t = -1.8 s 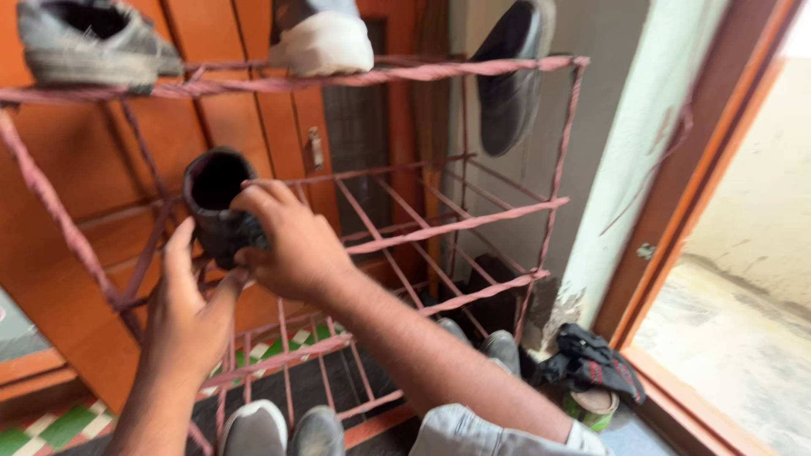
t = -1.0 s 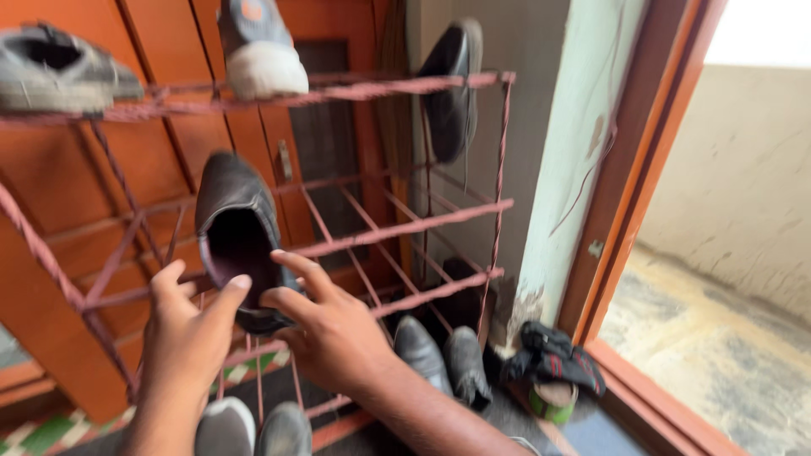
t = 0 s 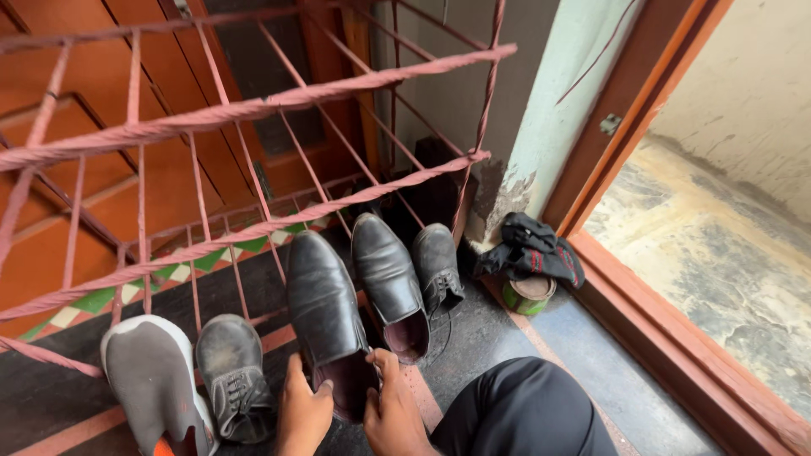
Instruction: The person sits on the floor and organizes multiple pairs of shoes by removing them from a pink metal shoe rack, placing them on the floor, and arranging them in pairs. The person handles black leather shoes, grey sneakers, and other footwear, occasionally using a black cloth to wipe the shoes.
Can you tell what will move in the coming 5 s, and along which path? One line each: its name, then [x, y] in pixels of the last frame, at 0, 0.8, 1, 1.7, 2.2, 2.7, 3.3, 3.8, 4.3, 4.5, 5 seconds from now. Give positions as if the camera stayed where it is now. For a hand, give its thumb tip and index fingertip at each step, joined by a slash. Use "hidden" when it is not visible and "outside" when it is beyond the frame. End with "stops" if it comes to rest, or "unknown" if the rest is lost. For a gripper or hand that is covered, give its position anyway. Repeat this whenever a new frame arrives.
black leather slip-on shoe: [327, 317] [333, 310] [333, 307] [334, 314] [336, 303] [337, 302] [347, 298] [326, 308] stops
left hand: [328, 381]/[307, 350] [341, 369]/[313, 347] [346, 368]/[316, 343] [332, 379]/[302, 338] [343, 369]/[335, 327] [339, 356]/[330, 321] [355, 360]/[346, 319] [353, 349]/[347, 313] [249, 165]/[231, 79] [146, 39]/outside outside
right hand: [371, 393]/[371, 355] [361, 392]/[358, 360] [358, 390]/[355, 360] [359, 406]/[348, 365] [374, 402]/[359, 355] [370, 417]/[355, 363] [382, 398]/[363, 360] [383, 369]/[364, 345] [366, 124]/[334, 70] [333, 8]/outside outside

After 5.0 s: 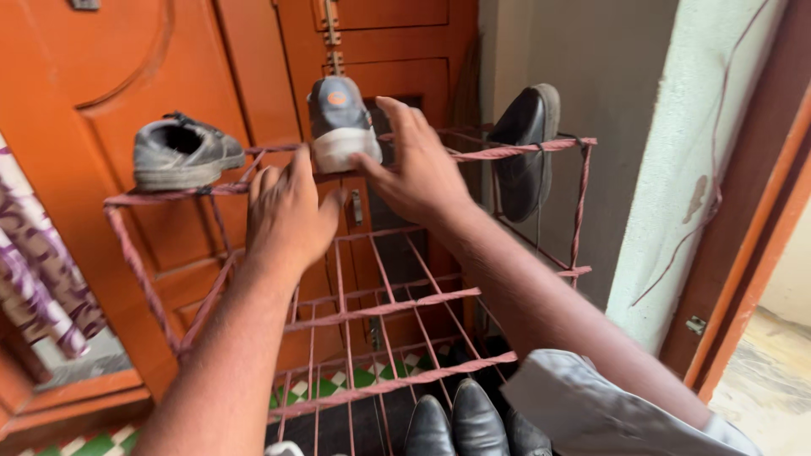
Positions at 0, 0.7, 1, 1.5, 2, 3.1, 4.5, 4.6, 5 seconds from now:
grey sneaker with orange lining: [341, 124] [359, 112] [374, 109] [350, 289] outside outside outside outside outside
left hand: [342, 196]/[302, 141] [324, 227]/[332, 152] [357, 214]/[338, 138] [368, 363]/[351, 306] outside outside outside outside outside
right hand: [355, 157]/[381, 97] [350, 148]/[391, 111] [378, 163]/[423, 95] [374, 422]/[429, 353] outside outside outside outside outside

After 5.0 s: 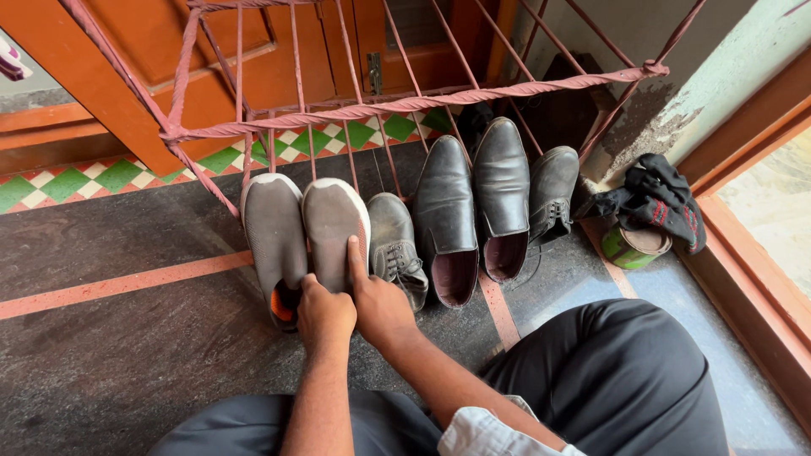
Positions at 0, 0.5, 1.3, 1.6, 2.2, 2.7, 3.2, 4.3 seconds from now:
grey sneaker with orange lining: [336, 241] [334, 243] [338, 239] [335, 237] [344, 230] [344, 224] [335, 172] [335, 172]
dusty grey lace-up shoe: [397, 250] [397, 250] [397, 250] [406, 253] [413, 275] stops
left hand: [334, 297]/[313, 280] [330, 291]/[300, 271] [324, 288]/[316, 292] [313, 288]/[310, 288] [331, 291]/[330, 288] [346, 289]/[336, 281] [333, 202]/[311, 159] unknown
right hand: [361, 297]/[362, 237] [349, 303]/[340, 248] [359, 301]/[353, 251] [359, 315]/[372, 260] [349, 312]/[355, 253] [353, 316]/[360, 255] [355, 218]/[339, 148] unknown

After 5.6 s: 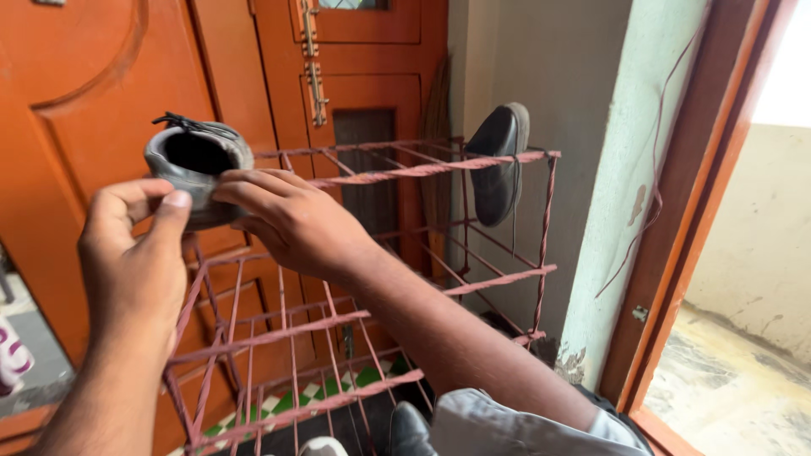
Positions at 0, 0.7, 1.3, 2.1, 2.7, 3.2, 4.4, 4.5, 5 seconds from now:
dusty grey lace-up shoe: [200, 167] [309, 166] [522, 293] [496, 424] [470, 435] [449, 454] outside outside outside
left hand: [182, 193]/[169, 187] [300, 240]/[292, 219] [501, 358]/[476, 317] outside/[467, 450] outside outside outside outside outside
right hand: [238, 228]/[223, 191] [346, 278]/[346, 234] [549, 353]/[575, 308] outside/[525, 434] outside/[500, 451] outside outside outside outside

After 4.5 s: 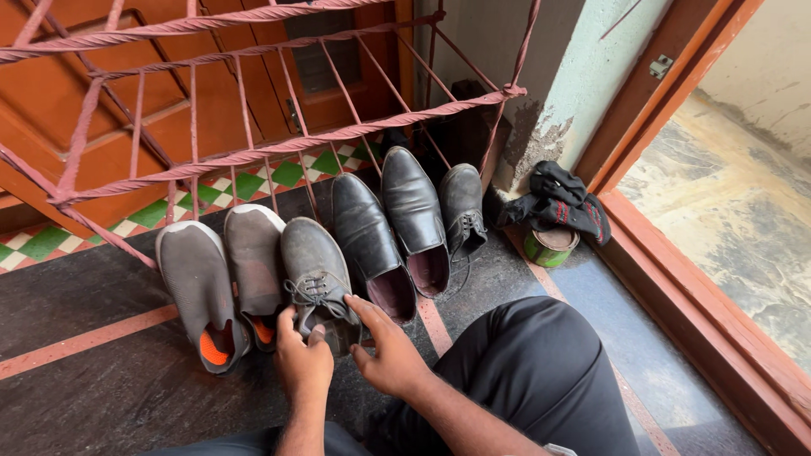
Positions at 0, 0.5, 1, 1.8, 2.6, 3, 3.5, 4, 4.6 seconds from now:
dusty grey lace-up shoe: [318, 281] [346, 272] [357, 291] [350, 314] [348, 322] [354, 328] [350, 320] [356, 329] [346, 304]
left hand: [320, 326]/[298, 305] [342, 327]/[325, 296] [349, 346]/[336, 316] [343, 378]/[334, 352] [332, 381]/[326, 365] [331, 368]/[328, 350] [333, 369]/[327, 351] [336, 372]/[329, 339] [340, 364]/[329, 332]
right hand: [353, 347]/[347, 292] [369, 331]/[375, 286] [373, 338]/[392, 293] [380, 361]/[389, 309] [377, 347]/[375, 313] [365, 339]/[362, 324] [358, 342]/[350, 325] [386, 360]/[388, 327] [357, 381]/[352, 350]

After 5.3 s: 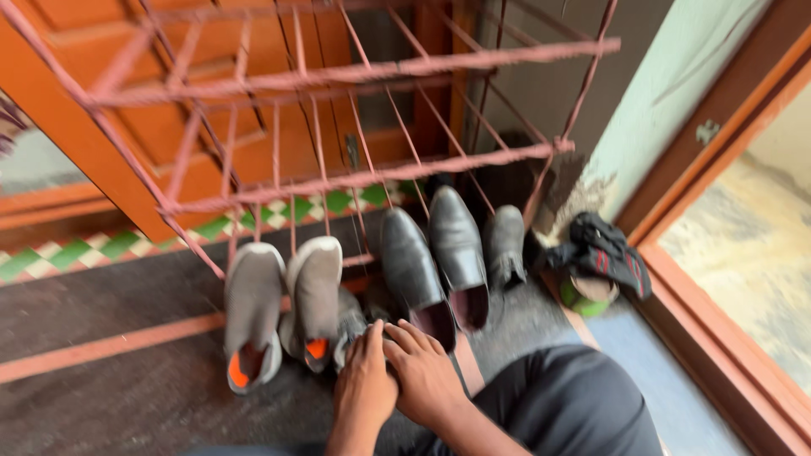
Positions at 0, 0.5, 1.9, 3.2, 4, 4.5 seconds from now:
left hand: [384, 363]/[377, 323] [402, 286]/[395, 227] outside outside outside outside
right hand: [392, 373]/[381, 334] [423, 271]/[414, 232] outside outside outside outside

